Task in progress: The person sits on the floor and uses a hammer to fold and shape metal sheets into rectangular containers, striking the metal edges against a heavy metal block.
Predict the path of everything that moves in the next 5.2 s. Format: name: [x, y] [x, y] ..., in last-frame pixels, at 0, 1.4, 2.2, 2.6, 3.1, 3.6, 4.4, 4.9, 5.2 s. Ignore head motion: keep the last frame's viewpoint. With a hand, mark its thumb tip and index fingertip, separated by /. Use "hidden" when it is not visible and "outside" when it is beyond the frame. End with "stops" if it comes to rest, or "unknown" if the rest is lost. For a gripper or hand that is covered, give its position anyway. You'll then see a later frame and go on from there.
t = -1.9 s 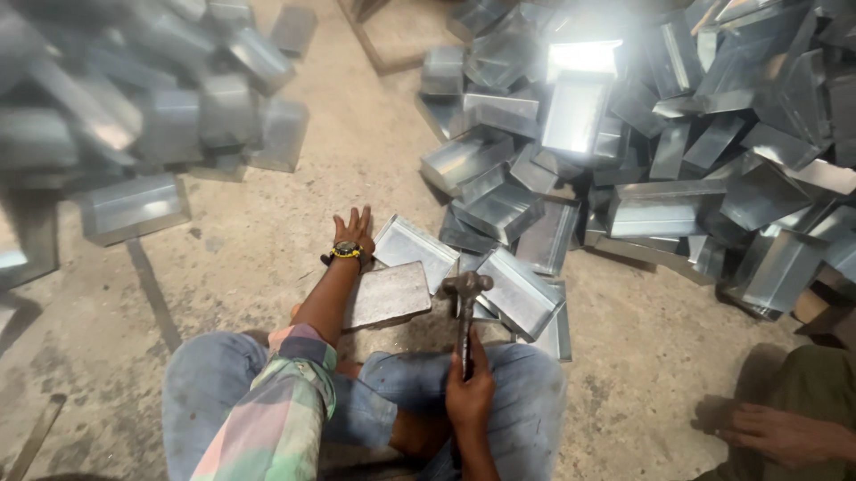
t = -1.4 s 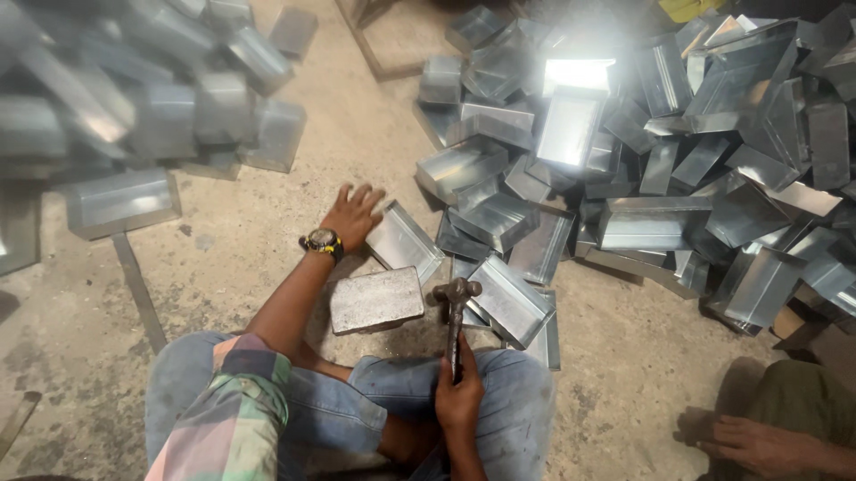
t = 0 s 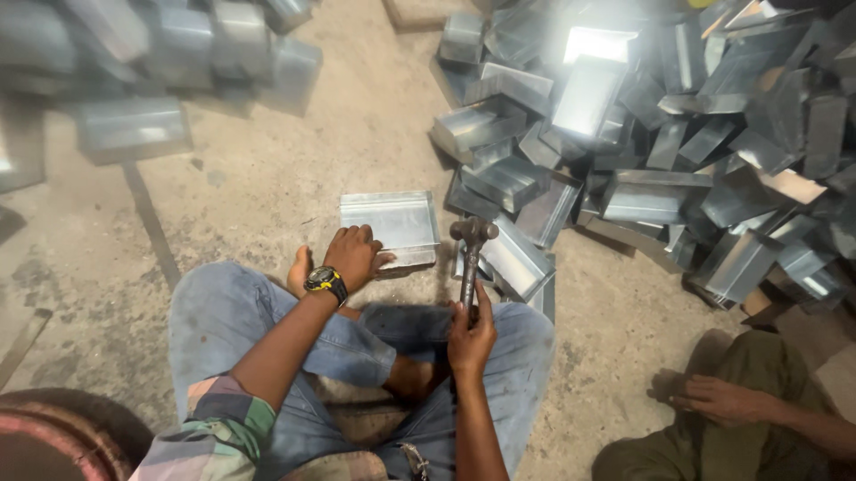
ball-peen hammer: [469, 265] [473, 256] [490, 250] [497, 249] [473, 259] [604, 264] [457, 256] [598, 355] [436, 252]
rectangular sheet-metal container: [388, 223] [397, 251] [395, 217] [394, 236] [394, 249] [393, 234] [387, 234] [399, 237] [417, 235]
left hand: [389, 258]/[376, 253] [397, 224]/[387, 218] [405, 229]/[385, 185] [409, 253]/[388, 204] [388, 238]/[390, 213] [399, 241]/[401, 219] [394, 236]/[397, 220] [347, 244]/[339, 218] [362, 247]/[354, 227]
right hand: [461, 304]/[479, 281] [464, 293]/[479, 272] [477, 291]/[494, 272] [481, 300]/[499, 277] [466, 296]/[480, 273] [544, 314]/[595, 291] [459, 293]/[481, 269] [532, 341]/[555, 306] [431, 262]/[455, 253]

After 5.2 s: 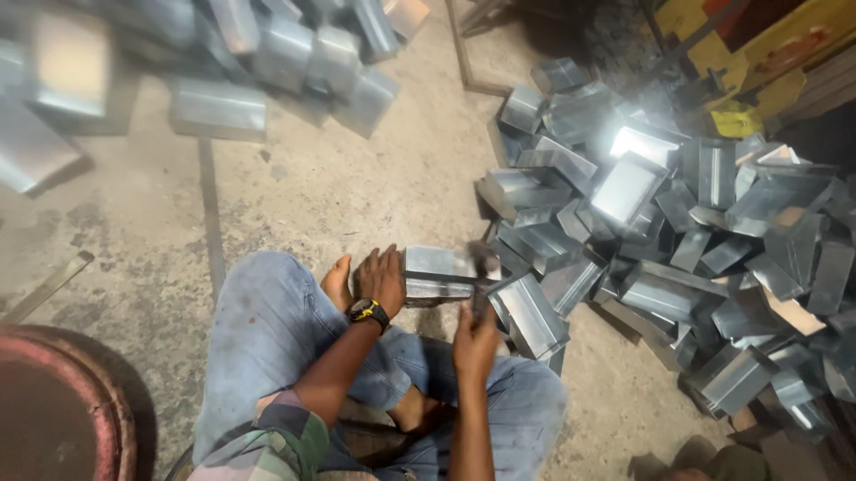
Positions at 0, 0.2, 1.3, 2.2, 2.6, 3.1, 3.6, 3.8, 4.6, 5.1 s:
ball-peen hammer: [479, 291] [502, 312] [534, 315] [521, 301] [691, 388] [504, 303] [482, 313] [491, 315] [559, 314] [499, 340]
rectangular sheet-metal container: [451, 271] [453, 273] [440, 267] [440, 267] [423, 270] [422, 264] [425, 274] [432, 272] [462, 278] [455, 269]
left hand: [399, 270]/[396, 249] [402, 278]/[396, 249] [418, 254]/[426, 235] [408, 263]/[398, 233] [424, 275]/[428, 255] [423, 263]/[427, 256] [429, 279]/[434, 261] [416, 276]/[427, 243] [478, 271]/[480, 268] [454, 274]/[469, 254]
right hand: [473, 300]/[495, 297] [475, 307]/[481, 299] [514, 329]/[519, 317] [515, 324]/[522, 307] [637, 398]/[675, 373] [494, 329]/[501, 313] [480, 332]/[482, 317] [486, 334]/[487, 319] [546, 339]/[556, 317] [492, 351]/[493, 344]

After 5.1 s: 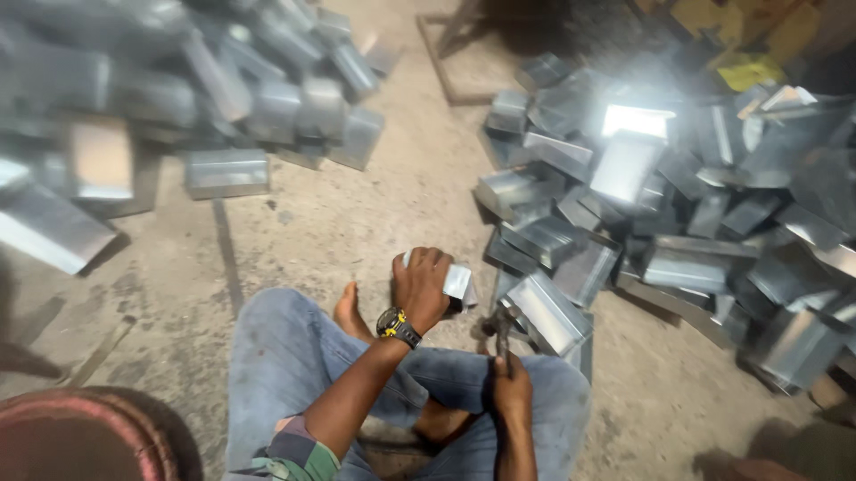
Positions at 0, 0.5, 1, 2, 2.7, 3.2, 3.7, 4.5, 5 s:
ball-peen hammer: [503, 345] [501, 353] [494, 343] [487, 350] [515, 359] [516, 334] [481, 315] [487, 301] [506, 313]
rectangular sheet-metal container: [436, 281] [320, 33] hidden hidden hidden hidden hidden hidden hidden
rectangular sheet-metal container: [547, 314] [547, 314] [547, 314] [547, 314] [475, 287] [428, 275] [432, 272] [422, 294] [444, 283]
left hand: [437, 285]/[446, 264] [295, 87]/[256, 122] [394, 271]/[385, 285] [431, 278]/[430, 263] [443, 301]/[442, 297] [447, 273]/[431, 240] [444, 271]/[433, 238] [430, 306]/[422, 261] [428, 287]/[428, 270]
right hand: [497, 356]/[499, 350] [500, 366]/[496, 363] [489, 366]/[493, 359] [484, 363]/[483, 356] [515, 367]/[511, 355] [506, 349]/[516, 331] [483, 326]/[499, 311] [481, 310]/[492, 296] [499, 326]/[511, 313]

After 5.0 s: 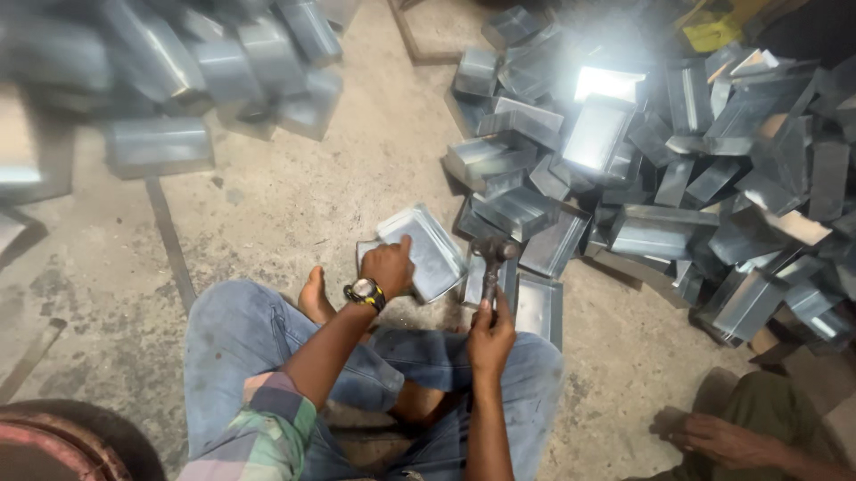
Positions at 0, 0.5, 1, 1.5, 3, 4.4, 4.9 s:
ball-peen hammer: [490, 285] [534, 307] [503, 282] [476, 270] [540, 311] [400, 291] [484, 291]
rectangular sheet-metal container: [421, 251] [403, 242] [401, 256] [397, 260] [411, 263] [414, 258] [408, 244]
left hand: [405, 257]/[403, 238] [411, 262]/[395, 210] [410, 279]/[395, 223] [395, 252]/[393, 231] [370, 261]/[347, 230] [377, 267]/[368, 244] [382, 240]/[369, 224]
right hand: [483, 299]/[494, 284] [512, 325]/[523, 297] [492, 308]/[504, 282] [473, 294]/[480, 280] [526, 333]/[529, 308] [405, 314]/[416, 281] [470, 312]/[495, 285]

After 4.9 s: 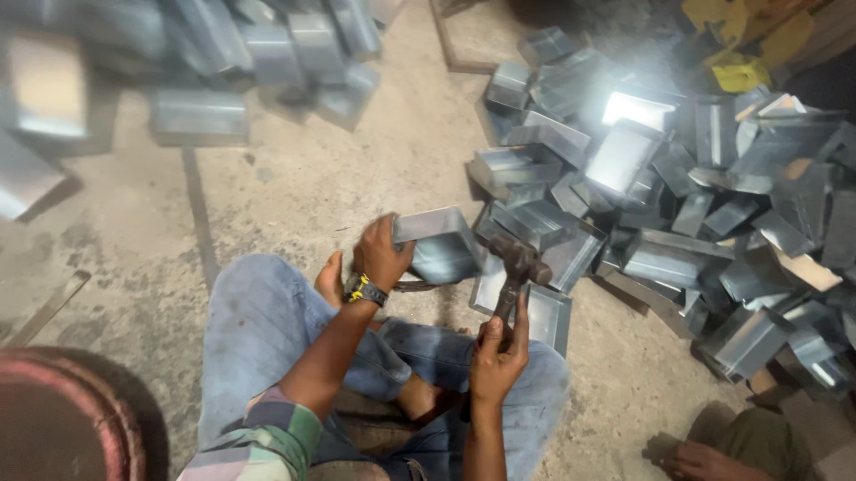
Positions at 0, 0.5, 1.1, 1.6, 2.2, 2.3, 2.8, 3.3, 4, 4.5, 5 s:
ball-peen hammer: [508, 297] [534, 308] [474, 287] [510, 297] [461, 246] [450, 251] [529, 284] [484, 294] [510, 318] [513, 322] [549, 324]
rectangular sheet-metal container: [436, 244] [404, 267] [402, 259] [408, 259] [453, 253] [452, 252] [410, 258] [415, 258] [390, 277] hidden hidden
left hand: [410, 239]/[400, 222] [450, 280]/[442, 253] [428, 268]/[433, 245] [427, 262]/[433, 249] [418, 262]/[415, 242] [417, 261]/[415, 241] [438, 252]/[438, 248] [442, 257]/[445, 247] [381, 258]/[379, 265] [358, 114]/[357, 120] [478, 314]/[481, 304]
right hand: [493, 316]/[519, 292] [520, 326]/[548, 305] [474, 311]/[487, 284] [502, 324]/[520, 297] [459, 275]/[472, 234] [453, 280]/[463, 245] [516, 308]/[539, 282] [485, 316]/[496, 294] [505, 324]/[511, 315] [501, 319]/[505, 313] [543, 333]/[549, 317]

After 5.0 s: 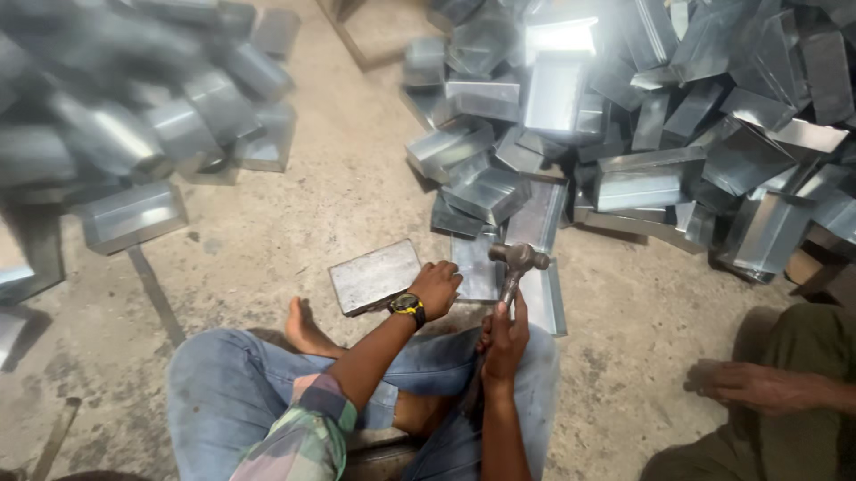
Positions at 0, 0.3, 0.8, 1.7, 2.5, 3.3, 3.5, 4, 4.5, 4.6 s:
ball-peen hammer: [510, 290] [509, 294] [529, 296] [482, 270] [503, 276] [451, 279] [477, 281] [482, 279] [465, 279] [480, 267]
rectangular sheet-metal container: [476, 267] [475, 265] [479, 237] [386, 241] [385, 246] [385, 281] [394, 266] [390, 239] [390, 243] [388, 249]
left hand: [455, 296]/[457, 284] [455, 300]/[458, 299] [466, 252]/[463, 240] [395, 240]/[371, 206] [391, 249]/[369, 211] [386, 267]/[368, 245] [370, 246]/[366, 237] [401, 246]/[367, 205] [401, 253]/[378, 218] [405, 266]/[383, 236]
right hand: [502, 303]/[512, 282] [508, 302]/[514, 285] [535, 310]/[544, 282] [473, 300]/[495, 265] [480, 312]/[503, 282] [447, 293]/[454, 269] [474, 301]/[485, 280] [473, 303]/[493, 271] [457, 291]/[471, 267] [473, 295]/[490, 266]

